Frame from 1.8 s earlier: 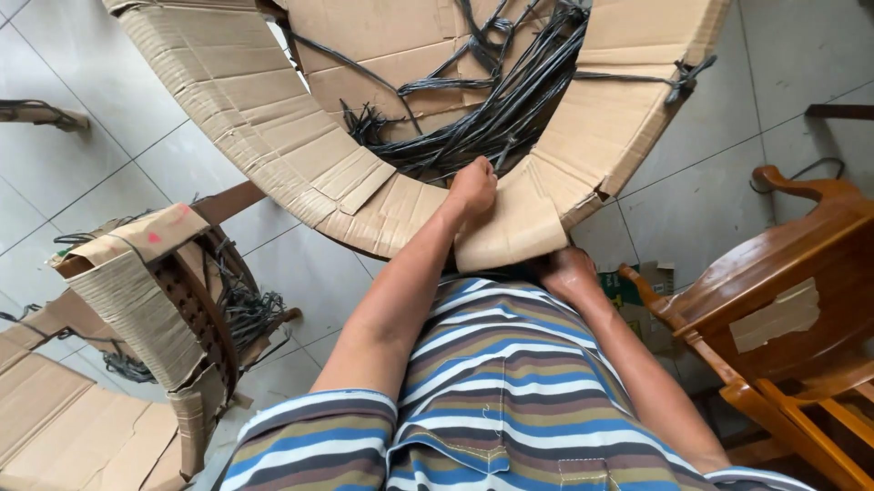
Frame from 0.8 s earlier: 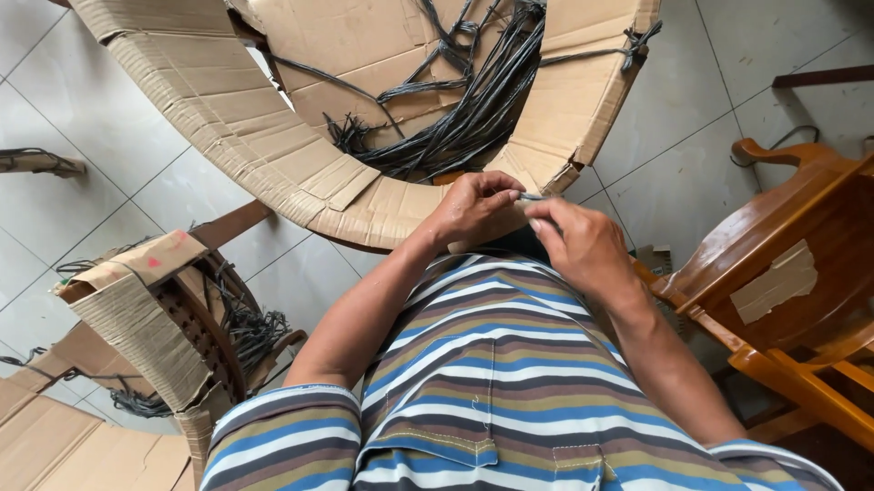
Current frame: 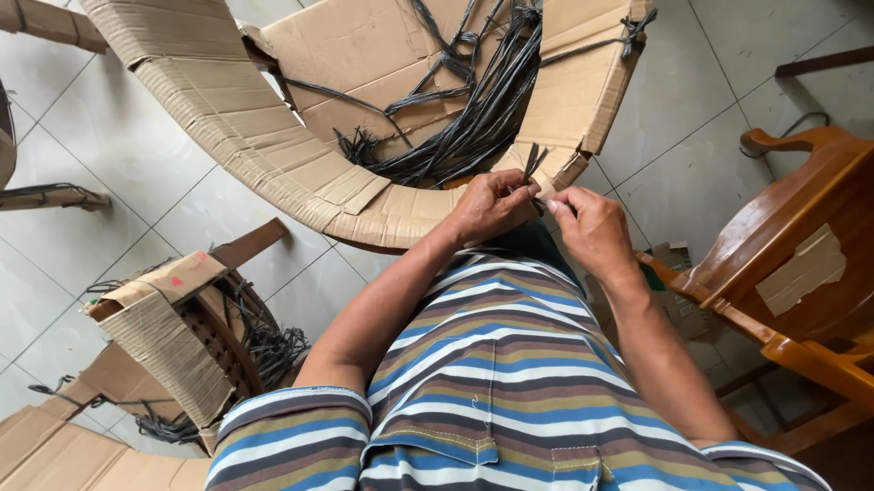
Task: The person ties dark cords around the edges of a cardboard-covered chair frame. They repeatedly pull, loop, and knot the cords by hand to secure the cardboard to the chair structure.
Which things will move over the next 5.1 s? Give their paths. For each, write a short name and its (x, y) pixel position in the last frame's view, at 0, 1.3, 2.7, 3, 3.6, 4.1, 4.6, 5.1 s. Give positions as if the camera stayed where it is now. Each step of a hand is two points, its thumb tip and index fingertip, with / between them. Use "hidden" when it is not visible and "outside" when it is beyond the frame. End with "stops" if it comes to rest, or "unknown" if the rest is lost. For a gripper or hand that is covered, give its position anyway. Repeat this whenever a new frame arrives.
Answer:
dark plastic cord: (531, 177) (540, 168) (536, 196) (532, 195) (536, 202) (531, 203) (560, 194) (548, 181)
left hand: (539, 190)/(537, 193) (547, 178)/(539, 191) (524, 223)/(523, 207) (532, 202)/(524, 205) (526, 203)/(514, 202) (508, 202)/(499, 200) (556, 210)/(556, 196) (547, 193)/(548, 190)
right hand: (551, 204)/(550, 203) (532, 212)/(552, 174) (532, 200)/(526, 210) (536, 203)/(532, 206) (557, 203)/(560, 209) (578, 226)/(579, 231) (573, 187)/(575, 194) (560, 192)/(552, 184)

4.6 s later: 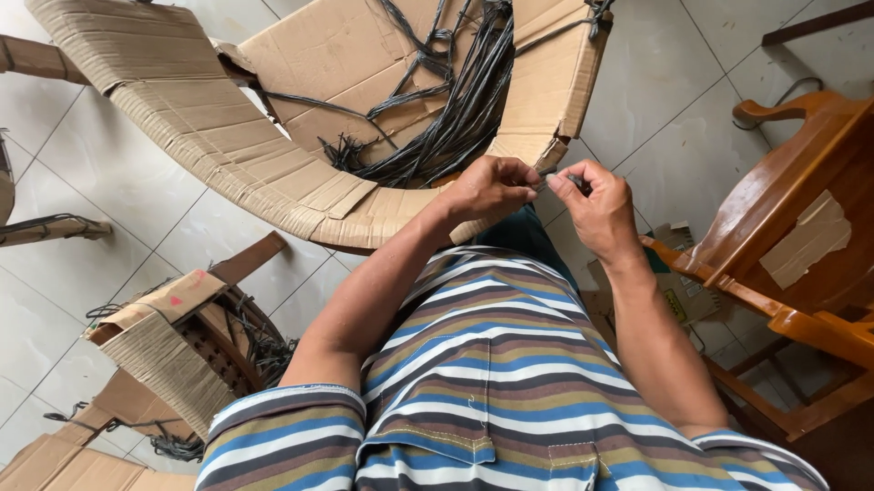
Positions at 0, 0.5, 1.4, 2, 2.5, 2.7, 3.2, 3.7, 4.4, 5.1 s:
dark plastic cord: (541, 183) (528, 171) (525, 168) (523, 183) (519, 181) (520, 183) (520, 189) (503, 181) stops
left hand: (539, 200)/(539, 185) (530, 184)/(531, 180) (519, 193)/(520, 147) (518, 189)/(518, 162) (516, 189)/(512, 197) (515, 187)/(511, 197) (504, 188)/(500, 196) (462, 191)/(454, 184) (447, 197)/(438, 194) (431, 199)/(426, 202)
right hand: (551, 175)/(555, 181) (541, 181)/(532, 174) (531, 177)/(533, 173) (527, 190)/(523, 187) (528, 186)/(523, 187) (524, 186)/(525, 186) (543, 186)/(541, 193) (590, 213)/(590, 204) (636, 53)/(625, 40) (485, 94)/(483, 86)

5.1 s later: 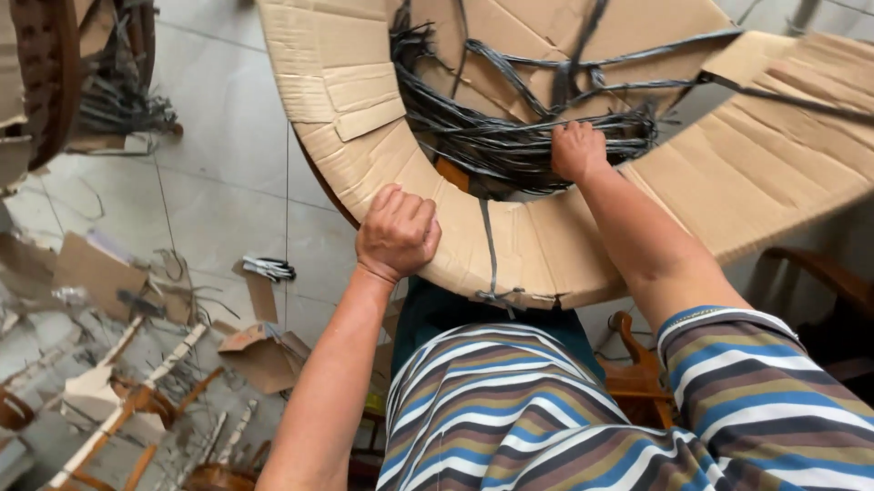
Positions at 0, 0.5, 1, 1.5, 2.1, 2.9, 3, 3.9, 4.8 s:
dark plastic cord: hidden (556, 124) (590, 138) (606, 336) (527, 340) (657, 388) (656, 389) (835, 451) (765, 211)
left hand: (434, 215)/(427, 211) (430, 212)/(425, 211) (431, 211)/(426, 213) (570, 341)/(588, 277) (526, 184)/(541, 179) (680, 364)/(661, 322) (710, 380)/(684, 335) (870, 437)/(833, 433) (611, 168)/(601, 161)
right hand: (556, 148)/(563, 139) (552, 141)/(552, 146) (614, 155)/(595, 156) (671, 302)/(649, 289) (562, 435)/(547, 431) (648, 422)/(647, 409) (663, 428)/(660, 424) (837, 471)/(813, 456) (760, 236)/(753, 233)

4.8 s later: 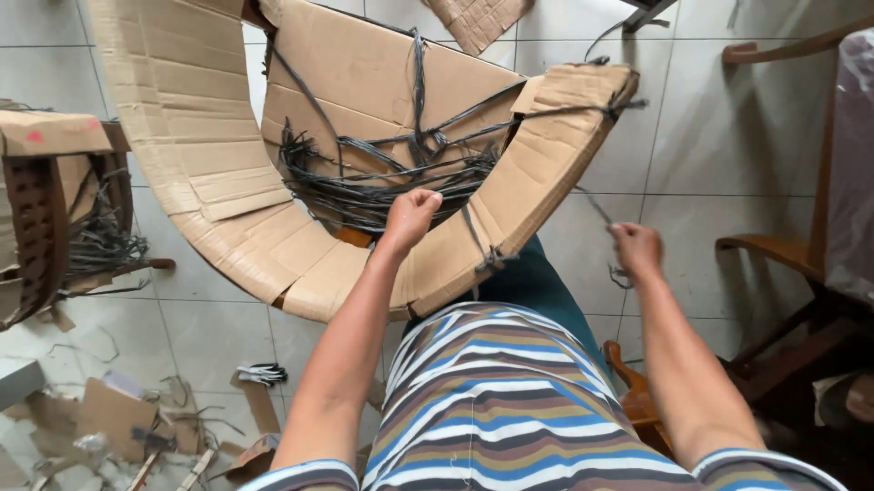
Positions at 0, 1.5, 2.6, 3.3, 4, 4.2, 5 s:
dark plastic cord: (590, 202) (576, 206) (566, 192) (569, 192) (580, 195) (585, 194) (520, 170)
left hand: (440, 199)/(439, 197) (451, 126)/(452, 128) (567, 185)/(562, 188) (563, 195)/(565, 190) (548, 153)/(561, 143) (527, 147)/(536, 132) (590, 190)/(591, 195)
right hand: (617, 225)/(615, 225) (577, 221)/(576, 229) (599, 211)/(591, 194) (599, 188)/(592, 194) (650, 213)/(652, 211) (664, 208)/(676, 225) (606, 176)/(595, 162)

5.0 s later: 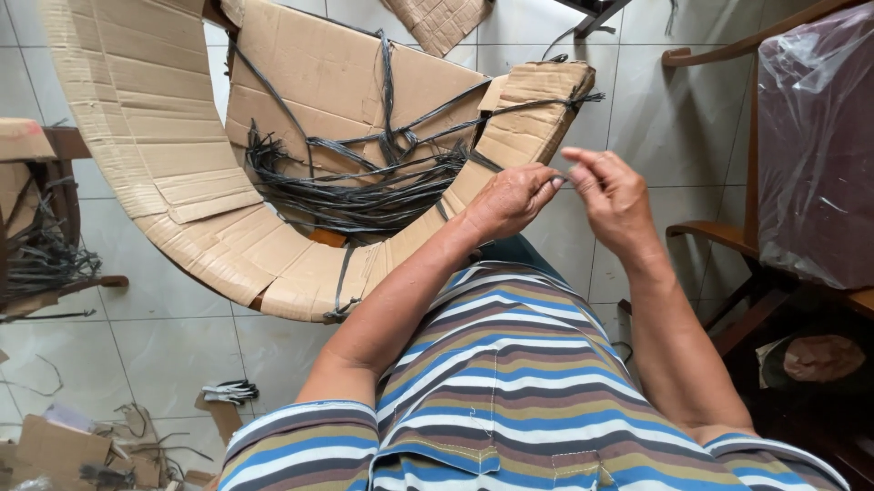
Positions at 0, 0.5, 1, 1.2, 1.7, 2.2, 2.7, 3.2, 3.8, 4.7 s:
dark plastic cord: (494, 165) (551, 166) (538, 152) (539, 152) (530, 172) (530, 175) (527, 170) (545, 176) (548, 153) (540, 152)
left hand: (559, 181)/(559, 186) (547, 160)/(536, 166) (550, 153)/(540, 165) (544, 144)/(533, 159) (543, 136)/(542, 119) (526, 178)/(523, 172) (501, 170)/(500, 169) (541, 152)/(537, 163) (553, 168)/(553, 159) (534, 167)/(537, 125)
right hand: (573, 167)/(563, 155) (603, 159)/(601, 168) (543, 177)/(555, 144) (540, 176)/(552, 152) (530, 179)/(527, 181) (539, 172)/(532, 178) (561, 174)/(556, 173) (587, 189)/(589, 187) (571, 141)/(558, 128) (547, 157)/(548, 150)

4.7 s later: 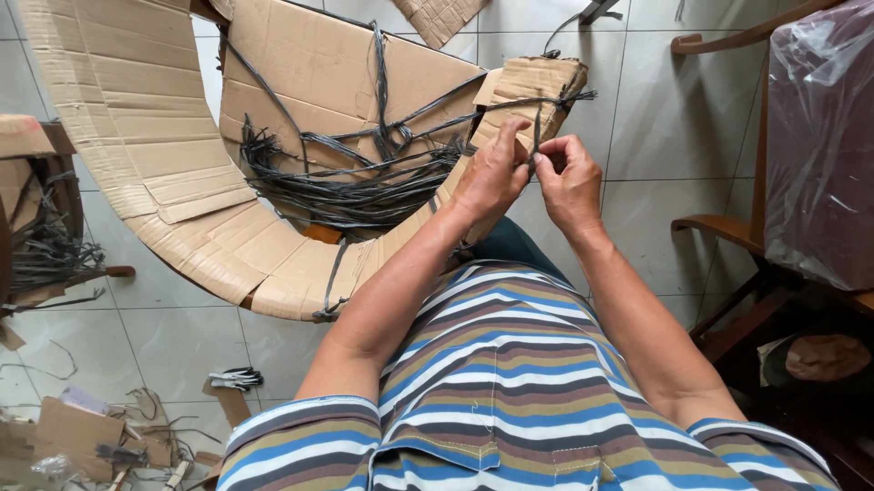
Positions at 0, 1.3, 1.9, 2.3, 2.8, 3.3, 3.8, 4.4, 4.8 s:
dark plastic cord: (535, 147) (529, 170) (525, 170) (508, 137) stops
dark plastic cord: hidden hidden hidden hidden hidden hidden (389, 165) (364, 149) (381, 200)
left hand: (525, 166)/(527, 123) (523, 164)/(517, 172) (505, 177)/(502, 182) (450, 178)/(449, 154) (236, 249)/(172, 254) (227, 256)/(166, 259) (227, 255)/(161, 260) (228, 250)/(168, 256) (227, 249)/(168, 254)
right hand: (538, 156)/(539, 148) (531, 165)/(529, 165) (554, 170)/(550, 173) (604, 175)/(611, 159) (598, 180)/(599, 166) (395, 140)/(395, 140) (398, 173)/(394, 169) (327, 131)/(320, 112) (373, 162)/(368, 133)

